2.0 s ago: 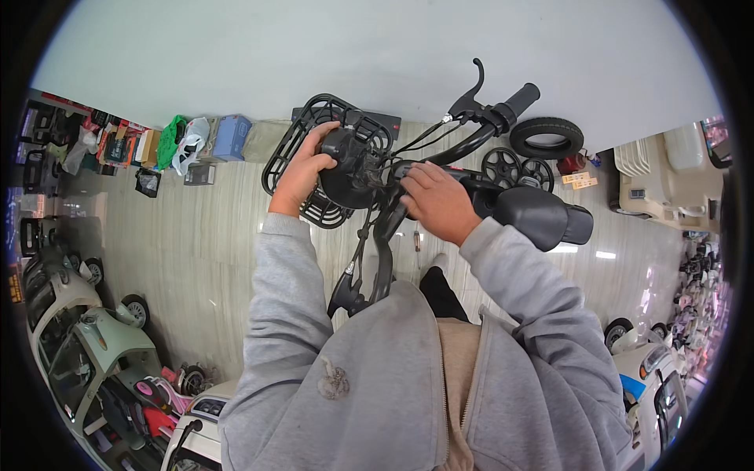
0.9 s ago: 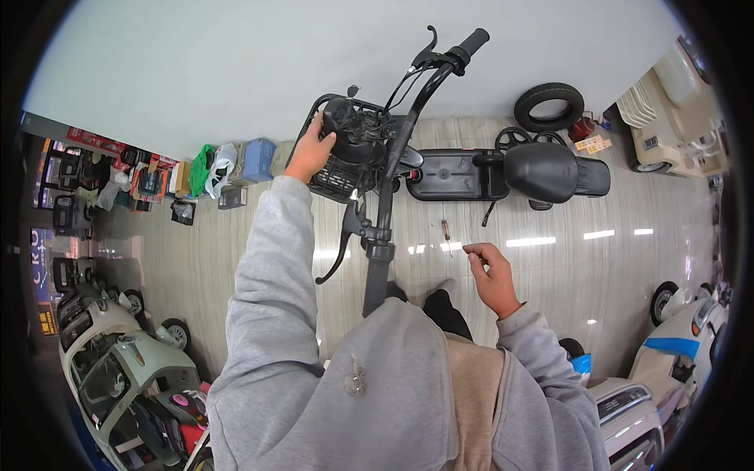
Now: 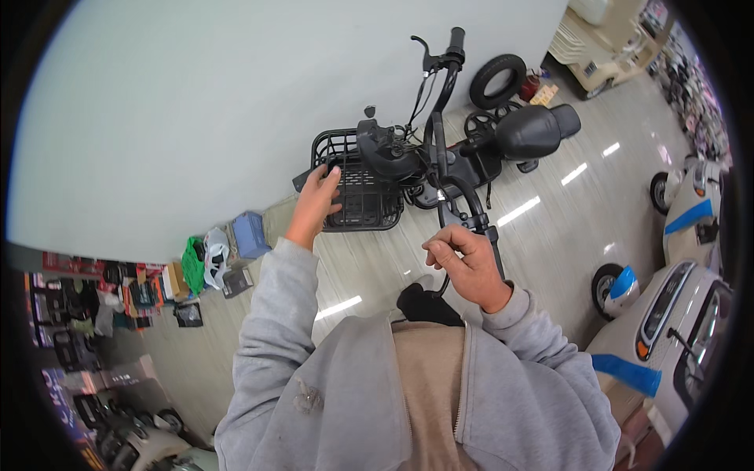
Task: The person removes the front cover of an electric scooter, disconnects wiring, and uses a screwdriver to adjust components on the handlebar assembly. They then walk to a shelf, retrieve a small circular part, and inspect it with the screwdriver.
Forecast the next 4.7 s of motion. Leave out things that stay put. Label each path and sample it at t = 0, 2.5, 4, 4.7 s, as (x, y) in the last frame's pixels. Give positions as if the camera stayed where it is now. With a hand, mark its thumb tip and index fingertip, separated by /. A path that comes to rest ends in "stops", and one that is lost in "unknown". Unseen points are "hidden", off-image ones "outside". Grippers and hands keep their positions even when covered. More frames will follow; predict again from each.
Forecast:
black plastic headlight housing: (385, 150) (385, 150) (391, 165) (376, 174)
brown-handled screwdriver: hidden hidden (412, 126) (443, 125)
left hand: (337, 167)/(323, 169) (406, 159)/(395, 163) (380, 143)/(391, 165) (358, 181)/(368, 162)
right hand: (430, 247)/(433, 251) (441, 288)/(443, 289) (463, 196)/(471, 192) (486, 184)/(486, 182)

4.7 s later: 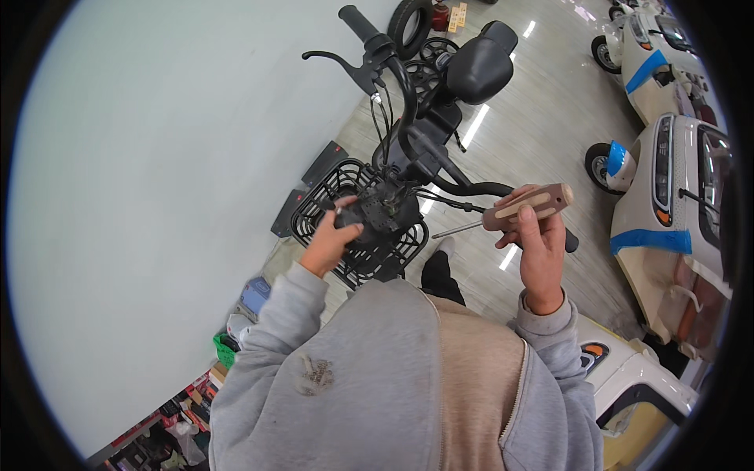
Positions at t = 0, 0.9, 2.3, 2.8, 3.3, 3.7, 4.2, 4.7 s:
black plastic headlight housing: (379, 215) (402, 216) stops
brown-handled screwdriver: (512, 213) (421, 209) (412, 207) (409, 208) (383, 204) (376, 195) stops
left hand: (360, 228)/(355, 199) (389, 239)/(381, 214) (390, 237)/(381, 211) (389, 235)/(382, 210) (389, 236)/(382, 211) (384, 231)/(382, 209) (385, 232)/(385, 210) (373, 214)/(390, 210)
right hand: (527, 205)/(517, 193) (423, 213)/(437, 185) (414, 212)/(428, 184) (411, 214)/(424, 184) (383, 205)/(401, 184) (391, 191)/(390, 171) (390, 177)/(390, 157) (386, 182)/(390, 161)

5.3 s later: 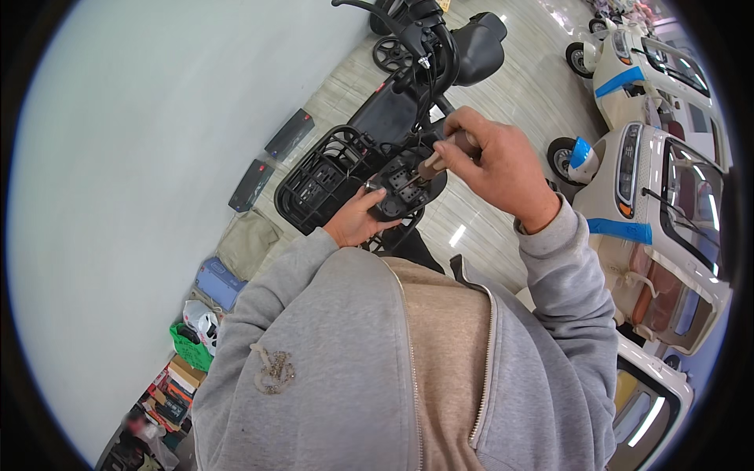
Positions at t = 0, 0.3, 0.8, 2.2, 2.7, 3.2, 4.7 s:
brown-handled screwdriver: (438, 161) (439, 160) (441, 159) (434, 160) (425, 157) (417, 162) hidden
left hand: (382, 189)/(389, 179) (385, 192)/(386, 177) (386, 193)/(385, 178) (391, 195)/(393, 186) (392, 195)/(391, 187) (393, 194)/(391, 184) (377, 157)/(372, 162)
right hand: (453, 157)/(455, 135) (454, 155)/(463, 138) (451, 152)/(462, 136) (439, 158)/(452, 135) (434, 160)/(438, 144) (430, 162)/(416, 141) (418, 210)/(425, 195)

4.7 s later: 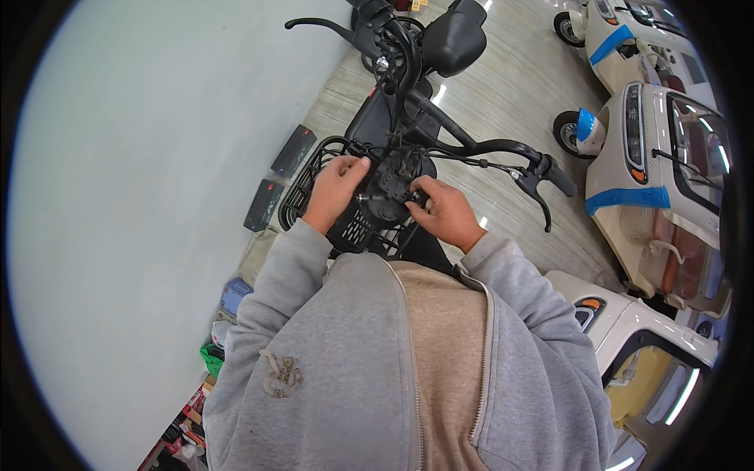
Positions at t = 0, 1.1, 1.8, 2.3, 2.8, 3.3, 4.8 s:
brown-handled screwdriver: hidden hidden (484, 196) (497, 167) (475, 151) (417, 145) (415, 128)
left hand: (362, 161)/(361, 166) (389, 194)/(385, 175) (392, 196)/(388, 176) (390, 193)/(379, 175) (400, 206)/(401, 213) (402, 205)/(399, 214) (390, 211)/(386, 199)
right hand: (410, 206)/(415, 190) (417, 205)/(417, 199) (418, 202)/(420, 199) (433, 178)/(430, 172) (480, 99)/(474, 91) (410, 101)/(405, 95) (403, 84)/(411, 108)

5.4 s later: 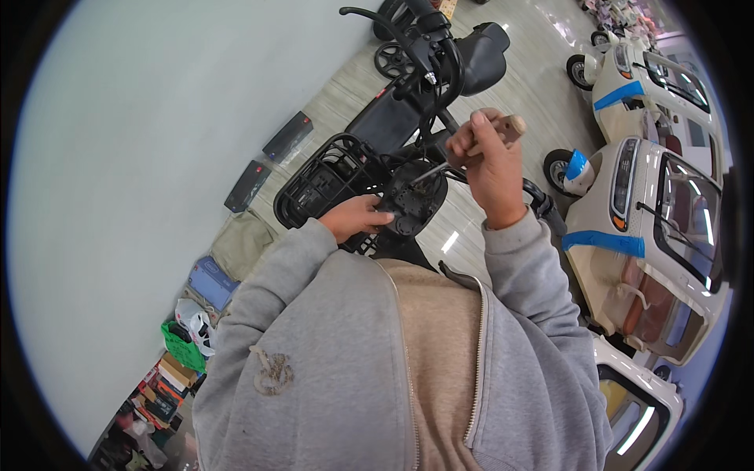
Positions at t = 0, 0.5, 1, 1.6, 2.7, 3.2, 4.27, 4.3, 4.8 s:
black plastic headlight housing: (412, 198) (407, 200) (398, 192) (397, 198) (398, 200) (402, 202) (400, 203) (400, 203) (408, 198)
brown-handled screwdriver: (469, 151) (436, 205) (441, 183) (436, 182) (433, 183) (434, 181) (424, 180) (427, 180) (489, 232)
small grey perforated metal plate: (410, 201) (410, 201) (417, 184) hidden hidden hidden hidden hidden (466, 198)
left hand: (391, 215)/(390, 207) (403, 242)/(384, 191) (404, 218)/(371, 166) (409, 221)/(384, 168) (410, 221)/(385, 170) (411, 222)/(388, 172) (398, 225)/(365, 180) (397, 225)/(364, 180) (389, 224)/(359, 182)
right hand: (475, 114)/(471, 125) (426, 211)/(432, 198) (427, 195)/(431, 186) (426, 191)/(434, 188) (424, 190)/(437, 196) (427, 185)/(437, 190) (422, 180)/(434, 177) (424, 177)/(436, 174) (480, 200)/(477, 195)

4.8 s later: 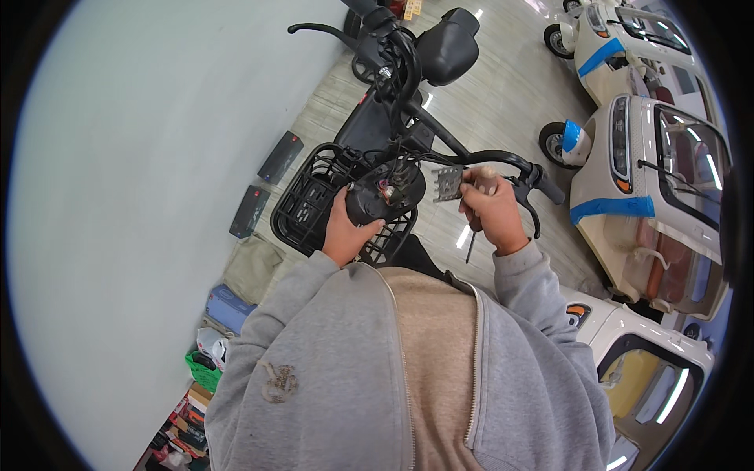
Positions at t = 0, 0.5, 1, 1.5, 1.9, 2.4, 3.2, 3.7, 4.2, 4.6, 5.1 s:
brown-handled screwdriver: (478, 214) (460, 222) (436, 230) (368, 234) (371, 239) (458, 262) (428, 243) (437, 160) (455, 249) (458, 207) (458, 207)
small grey perforated metal plate: (448, 184) (429, 223) (413, 239) (351, 239) (353, 241) (442, 228) (391, 212) (356, 39) (376, 38) (369, 36) (368, 37)
left hand: (381, 224)/(346, 188) (361, 212)/(340, 190) (359, 212)/(353, 210) (347, 206)/(344, 203) (336, 200)/(325, 192) (280, 199)/(270, 197) (351, 169)/(362, 176) (346, 43)/(342, 54) (365, 31)/(355, 43) (353, 29)/(345, 43) (342, 47)/(335, 59)
right hand: (463, 184)/(460, 180) (442, 223)/(440, 219) (427, 237)/(426, 231) (362, 236)/(368, 239) (364, 243)/(371, 241) (450, 238)/(451, 237) (407, 222)/(411, 217) (419, 139)/(420, 129) (461, 212)/(458, 216) (494, 187)/(497, 178) (501, 190)/(501, 182)

